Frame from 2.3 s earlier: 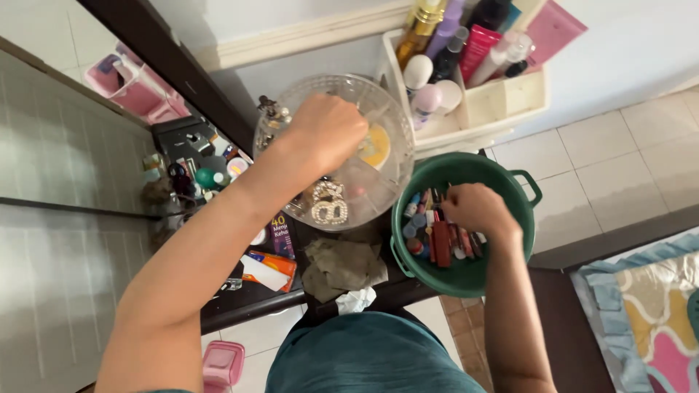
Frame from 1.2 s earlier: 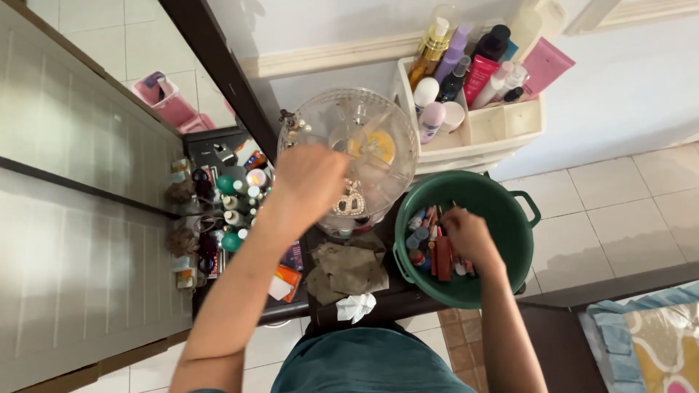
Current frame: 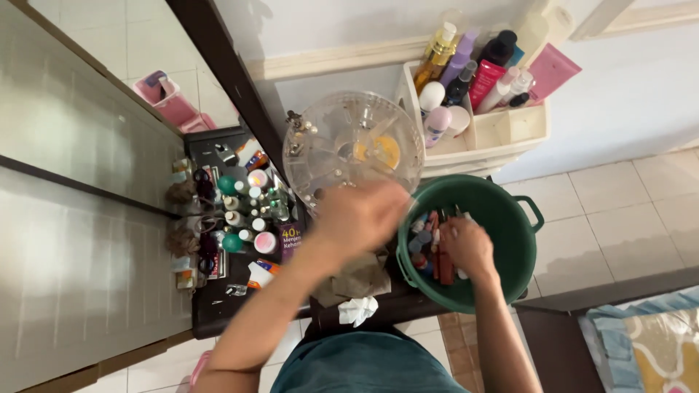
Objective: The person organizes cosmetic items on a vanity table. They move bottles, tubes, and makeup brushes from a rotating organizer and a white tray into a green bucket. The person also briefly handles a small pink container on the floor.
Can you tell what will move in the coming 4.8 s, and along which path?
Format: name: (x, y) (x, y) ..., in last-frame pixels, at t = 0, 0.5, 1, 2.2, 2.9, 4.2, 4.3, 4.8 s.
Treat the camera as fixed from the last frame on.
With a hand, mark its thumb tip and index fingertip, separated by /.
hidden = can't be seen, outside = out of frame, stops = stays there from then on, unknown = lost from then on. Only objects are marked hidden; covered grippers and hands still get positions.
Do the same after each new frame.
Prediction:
clear round rotating organizer: (354, 156) (365, 166) (370, 165) (353, 160) stops
pearl B-shaped brooch: (350, 202) (350, 202) (350, 202) (404, 180) (450, 212) (425, 241) stops
small brown hair claw clip: (293, 118) (309, 137) hidden (303, 197) stops
left hand: (406, 205)/(402, 199) (304, 141)/(305, 131) (303, 173)/(297, 173) (297, 152)/(286, 135) (385, 182)/(383, 183) (395, 172)/(391, 160) (392, 164)/(392, 144) (392, 163)/(395, 140)
right hand: (444, 227)/(448, 228) (343, 122)/(345, 122) (323, 153)/(320, 147) (391, 185)/(402, 173) (461, 208)/(460, 211) (415, 175)/(415, 166) (414, 175)/(415, 169) (403, 174)/(410, 160)

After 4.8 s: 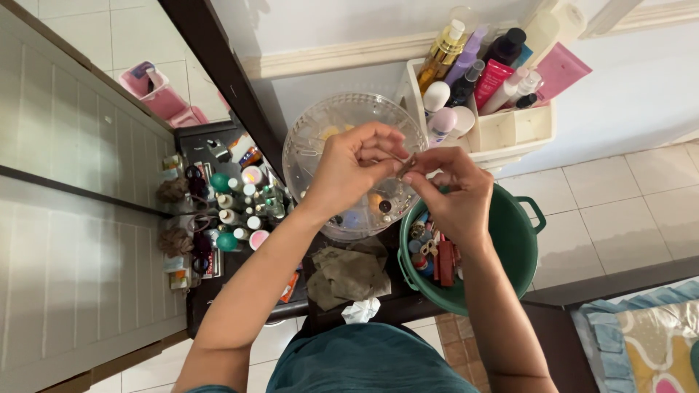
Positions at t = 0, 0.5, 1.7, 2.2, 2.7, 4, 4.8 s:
clear round rotating organizer: (356, 164) (356, 164) (356, 164) (356, 164) (356, 164) (353, 142) (355, 144)
small jeweled metal pin: (407, 164) (410, 174) (441, 216) hidden hidden hidden hidden
left hand: (398, 166)/(401, 142) (394, 175)/(399, 164) (391, 187)/(397, 181) (463, 235)/(459, 231) (436, 244)/(427, 244) (368, 156)/(371, 150) (373, 160)/(373, 157)
right hand: (409, 177)/(417, 163) (398, 180)/(407, 162) (442, 210)/(443, 206) (466, 237)/(466, 231) (447, 193)/(450, 186) (399, 196)/(387, 177) (407, 184)/(406, 172)

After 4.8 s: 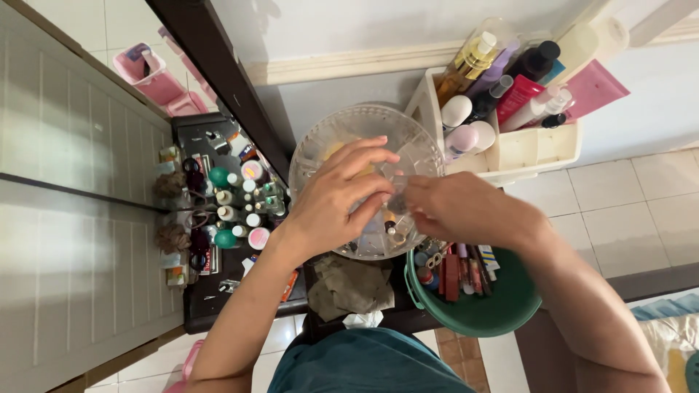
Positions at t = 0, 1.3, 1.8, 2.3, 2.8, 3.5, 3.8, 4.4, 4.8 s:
left hand: (385, 197)/(386, 195) (382, 209)/(376, 203) (381, 211)/(377, 204) (396, 220)/(393, 220) (388, 222)/(391, 222) (410, 296)/(419, 291) (444, 279)/(444, 279) (390, 278)/(390, 273) (364, 268)/(356, 257)
right hand: (420, 220)/(420, 207) (427, 207)/(429, 209) (436, 207)/(443, 200) (453, 259)/(453, 252) (428, 215)/(430, 211) (424, 205)/(428, 206) (411, 195)/(412, 195) (449, 255)/(452, 251) (408, 254)/(402, 243)

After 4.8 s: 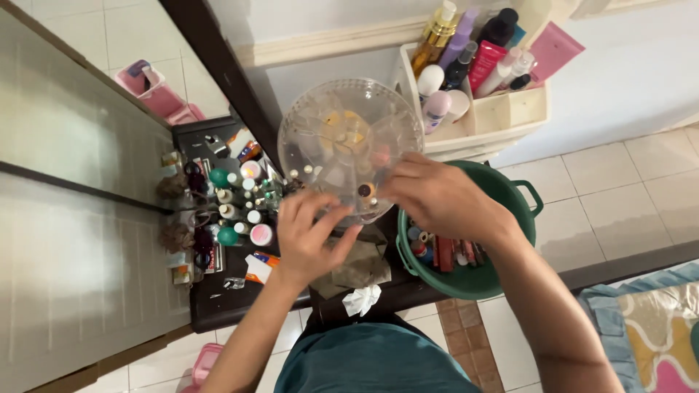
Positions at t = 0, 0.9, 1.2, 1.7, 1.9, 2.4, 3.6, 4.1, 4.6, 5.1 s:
left hand: (353, 222)/(345, 210) (357, 218)/(348, 203) (360, 214)/(349, 195) (354, 207)/(345, 193) (353, 207)/(345, 193) (369, 195)/(368, 191) (334, 163)/(332, 156) (329, 182)/(328, 177) (329, 191)/(330, 186) (359, 199)/(354, 190)
right hand: (391, 202)/(386, 194) (387, 185)/(379, 181) (386, 181)/(378, 176) (387, 183)/(382, 178) (390, 185)/(389, 182) (450, 232)/(449, 223) (368, 184)/(374, 179) (386, 177)/(386, 171) (395, 170)/(396, 173) (389, 173)/(397, 176)

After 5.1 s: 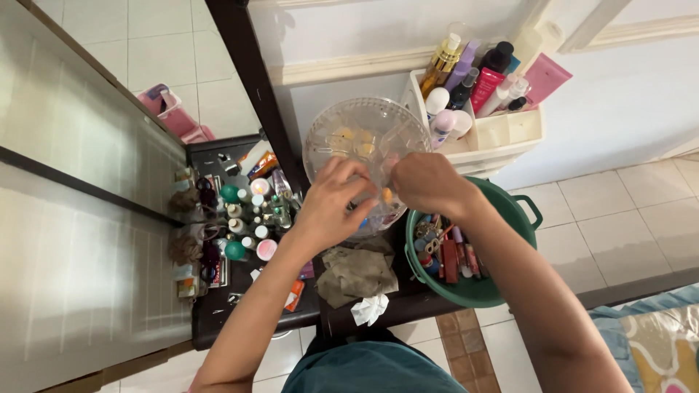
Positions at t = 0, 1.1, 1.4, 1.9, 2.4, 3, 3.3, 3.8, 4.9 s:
clear round rotating organizer: (367, 162) (373, 160) (372, 158) (370, 157) (365, 155) (361, 153) (365, 153) (357, 151) (363, 153)
small brown hair claw clip: hidden hidden hidden hidden (342, 208) (341, 207) (345, 203) hidden (472, 135)
left hand: (374, 203)/(370, 195) (351, 217)/(350, 205) (347, 220)/(345, 189) (352, 217)/(352, 191) (344, 223)/(346, 184) (342, 221)/(342, 195) (343, 222)/(339, 195) (357, 214)/(350, 192) (353, 208)/(346, 193)
right hand: (399, 183)/(406, 186) (455, 235)/(456, 234) (422, 207)/(424, 204) (379, 220)/(365, 206) (343, 220)/(347, 195) (370, 203)/(372, 193) (344, 215)/(349, 198) (498, 188)/(506, 184) (466, 137)/(480, 136)

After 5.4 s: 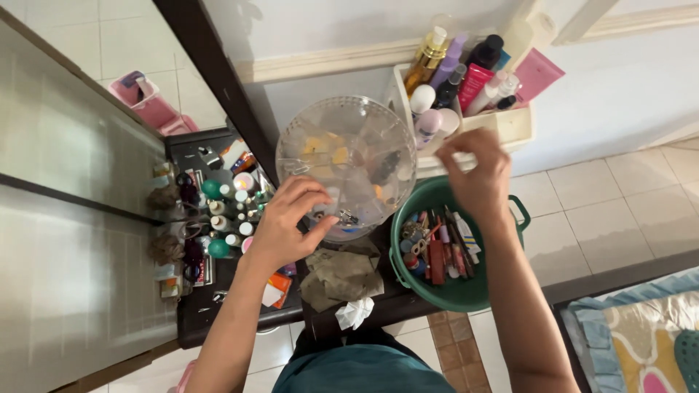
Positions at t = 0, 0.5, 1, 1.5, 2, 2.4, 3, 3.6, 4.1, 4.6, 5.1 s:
small silver and black brooch: (347, 217) (347, 217) (347, 217) (347, 217) (347, 217) hidden hidden (376, 217) (429, 217) hidden hidden
left hand: (333, 219)/(327, 203) (321, 210)/(319, 201) (339, 217)/(341, 209) (355, 226)/(359, 222) (306, 205)/(301, 203) (308, 200)/(306, 196) (352, 231)/(342, 222) (365, 232)/(362, 223) (429, 241)/(434, 208) (389, 267)/(388, 263) (364, 232)/(366, 218)
right hand: (439, 150)/(458, 139) (351, 236)/(366, 229) (357, 226)/(365, 212) (410, 207)/(408, 200) (371, 207)/(365, 202) (344, 205)/(345, 202) (433, 254)/(432, 251) (394, 211)/(396, 207) (437, 234)/(436, 218) (429, 245)/(429, 240) (370, 235)/(368, 224)

